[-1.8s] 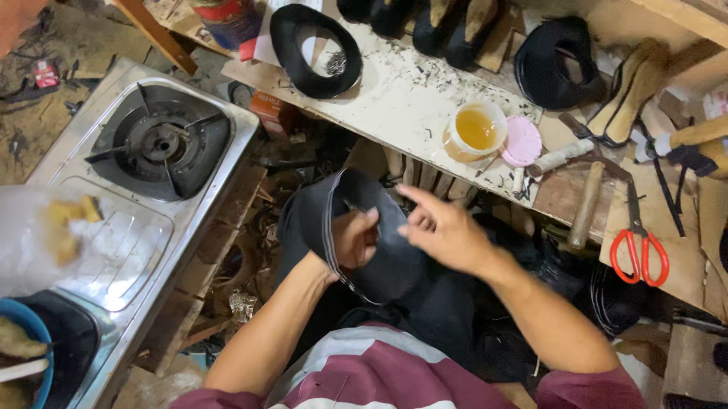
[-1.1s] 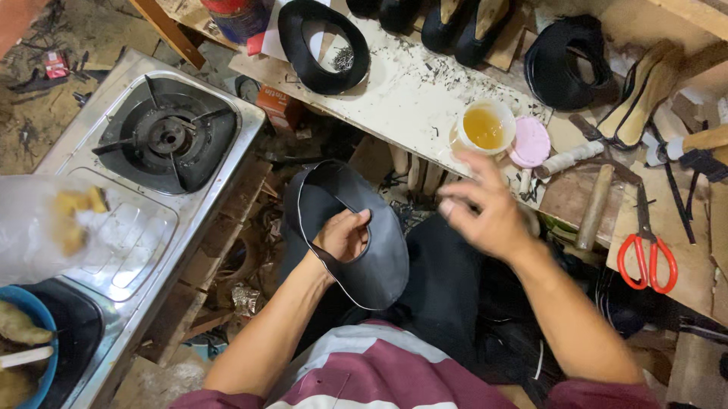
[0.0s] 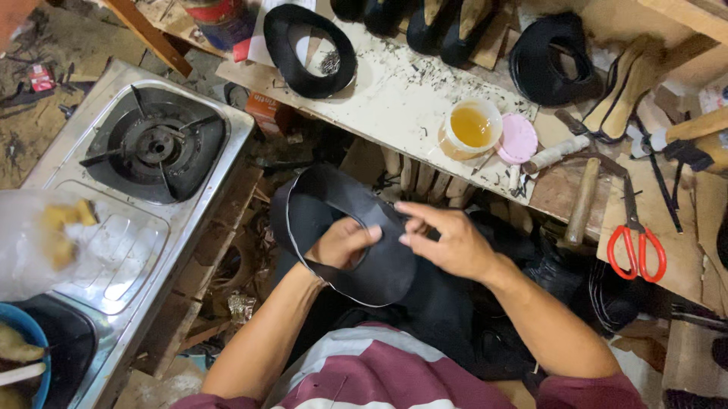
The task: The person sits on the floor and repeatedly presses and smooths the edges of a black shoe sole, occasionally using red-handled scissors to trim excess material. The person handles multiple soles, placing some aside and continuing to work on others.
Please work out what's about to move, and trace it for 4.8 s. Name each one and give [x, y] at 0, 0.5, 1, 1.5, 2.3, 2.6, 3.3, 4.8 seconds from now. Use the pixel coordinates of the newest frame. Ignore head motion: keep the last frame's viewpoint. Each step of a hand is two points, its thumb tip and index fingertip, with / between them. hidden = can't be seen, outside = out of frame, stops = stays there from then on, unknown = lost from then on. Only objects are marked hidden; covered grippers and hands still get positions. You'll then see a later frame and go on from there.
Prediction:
black shoe upper: [350, 236] [301, 229] [298, 225] [297, 234] [269, 236] [274, 237] [263, 232] [244, 236]
left hand: [371, 231]/[382, 230] [339, 220]/[310, 241] [335, 213]/[324, 222] [329, 213]/[349, 214] [319, 212]/[337, 222] [329, 215]/[345, 209] [263, 191]/[255, 209] [241, 204]/[251, 193]
right hand: [411, 239]/[404, 209] [430, 182]/[432, 170] [390, 241]/[366, 233] [379, 248]/[372, 219] [379, 237]/[358, 215] [387, 232]/[360, 211] [423, 149]/[438, 117] [282, 245]/[281, 205]

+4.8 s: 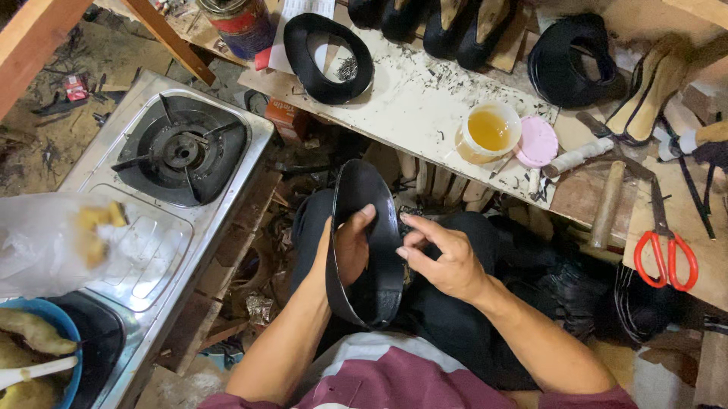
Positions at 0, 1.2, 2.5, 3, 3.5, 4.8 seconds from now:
black shoe upper: [366, 244] [363, 246] [384, 217] [379, 225] [449, 241] outside
left hand: [364, 215]/[372, 205] [378, 227]/[382, 236] [402, 192]/[401, 204] [391, 186]/[389, 211] [470, 256]/[467, 253] [383, 216]/[380, 205]
right hand: [403, 253]/[403, 216] [451, 199]/[453, 173] [452, 246]/[430, 236] [454, 262]/[446, 239] [495, 308]/[546, 264] outside

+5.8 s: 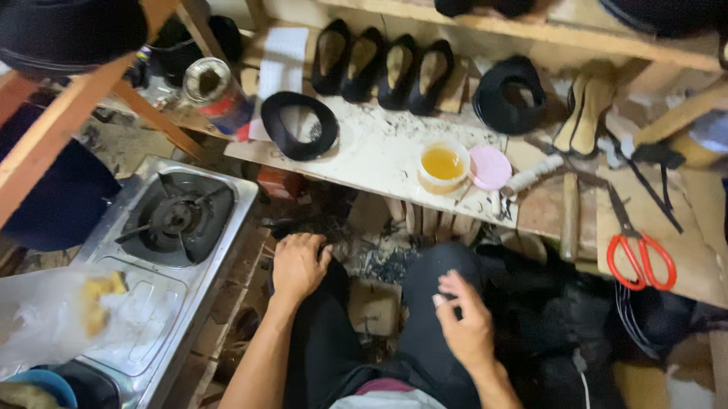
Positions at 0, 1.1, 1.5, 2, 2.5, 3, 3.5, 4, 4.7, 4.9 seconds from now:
black shoe upper: [299, 125] [305, 100] [293, 157] [355, 282] [363, 289] [357, 279] [344, 297] [362, 291] [330, 221] [344, 226]
left hand: [331, 248]/[323, 241] [305, 120]/[306, 125] [297, 112]/[292, 105] [382, 235]/[380, 227] [394, 242]/[389, 233] [414, 236]/[392, 237] [391, 243]/[388, 234] [371, 251]/[375, 226] [319, 194]/[313, 160] [320, 202]/[317, 165]
right hand: [440, 297]/[452, 271] [408, 281]/[407, 257] [400, 271]/[401, 249] [401, 227]/[404, 203] [413, 232]/[409, 210] [414, 237]/[411, 211] [418, 235]/[416, 206] [396, 248]/[390, 210] [440, 163]/[456, 133] [437, 161]/[453, 125]

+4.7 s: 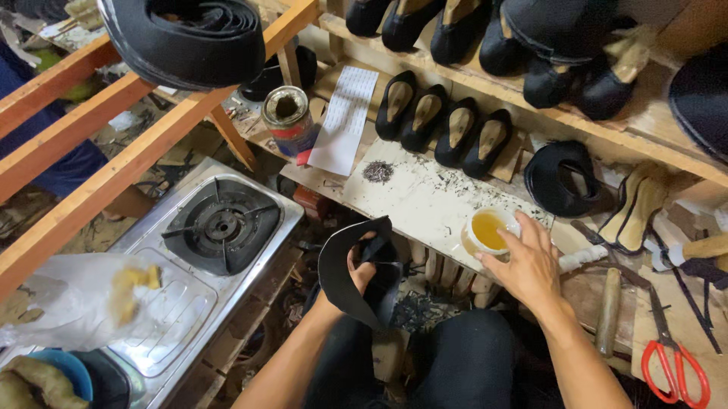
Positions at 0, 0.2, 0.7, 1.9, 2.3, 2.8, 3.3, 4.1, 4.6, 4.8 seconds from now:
black shoe upper: [358, 273] [372, 281] [371, 322] [401, 309] [405, 313] [359, 301] [366, 322] [390, 322] [419, 317] [412, 309]
left hand: [370, 267]/[371, 235] [371, 277]/[374, 242] [375, 313]/[374, 286] [413, 319]/[430, 282] [409, 324]/[425, 289] [398, 326]/[420, 293] [385, 310]/[392, 276] [413, 298]/[420, 269] [403, 300]/[418, 270] [401, 297]/[413, 267]
right hand: [482, 259]/[501, 235] [479, 257]/[500, 227] [487, 253]/[508, 227] [463, 319]/[436, 302] [475, 328]/[437, 312] [467, 339]/[431, 325] [484, 271]/[487, 247] [451, 324]/[424, 297] [438, 333]/[428, 320] [444, 331]/[430, 311]

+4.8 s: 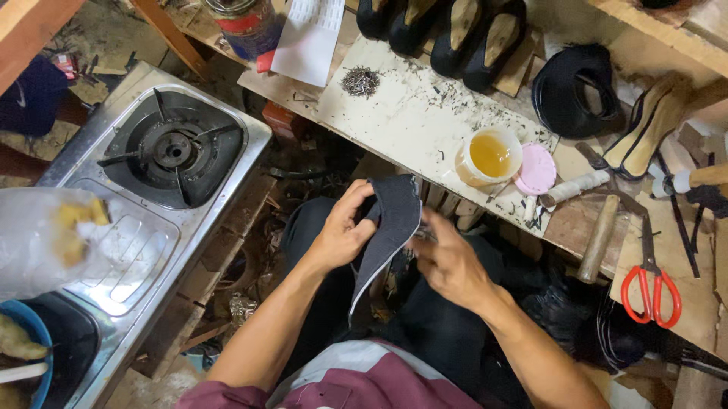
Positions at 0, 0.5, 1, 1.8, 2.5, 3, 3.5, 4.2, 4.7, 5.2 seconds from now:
black shoe upper: [387, 236] [393, 234] [404, 268] [344, 263] [334, 227] [369, 267] [389, 273] [365, 265] [359, 288] [350, 273]
left hand: [375, 224]/[389, 192] [380, 214]/[377, 182] [398, 233]/[397, 216] [379, 245]/[379, 235] [367, 214]/[375, 217] [405, 224]/[419, 224] [403, 223]/[407, 228] [379, 221]/[379, 200] [398, 216]/[406, 222] [356, 196]/[362, 189]
right hand: [419, 257]/[406, 238] [422, 245]/[427, 211] [407, 238]/[426, 201] [476, 177]/[502, 155] [487, 183]/[500, 182] [439, 266]/[430, 241] [445, 265]/[433, 250] [491, 203]/[496, 181] [432, 252]/[419, 227] [461, 234]/[448, 213]

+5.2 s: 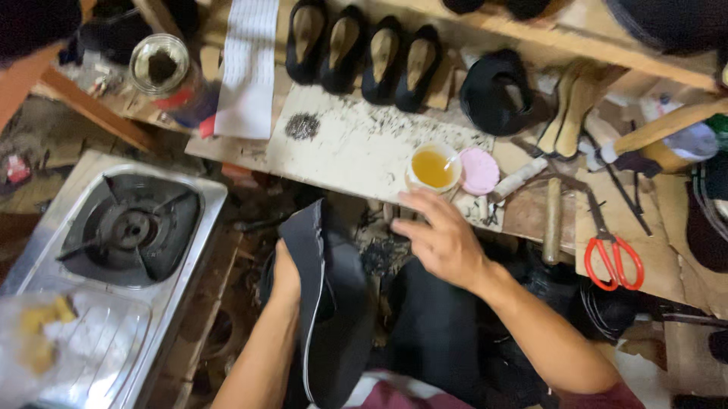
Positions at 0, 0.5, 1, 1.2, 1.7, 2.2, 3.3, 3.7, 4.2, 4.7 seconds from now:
black shoe upper: [328, 302] [322, 285] [347, 294] [357, 293] [344, 274] [354, 280] [343, 269] [340, 263] [336, 271] [322, 257]
left hand: [317, 228]/[322, 220] [305, 224]/[313, 222] [348, 228]/[352, 219] [349, 229]/[351, 218] [356, 233]/[350, 245] [365, 236]/[377, 230] [364, 257]/[356, 268] [366, 251]/[360, 259] [366, 255]/[366, 262] [350, 239]/[363, 224]
right hand: [416, 241]/[399, 224] [429, 190]/[440, 186] [411, 247]/[390, 242] [407, 243]/[383, 229] [417, 210]/[418, 184] [408, 246]/[385, 229] [432, 196]/[443, 165] [424, 264]/[413, 245] [419, 274]/[404, 268] [423, 267]/[407, 261]

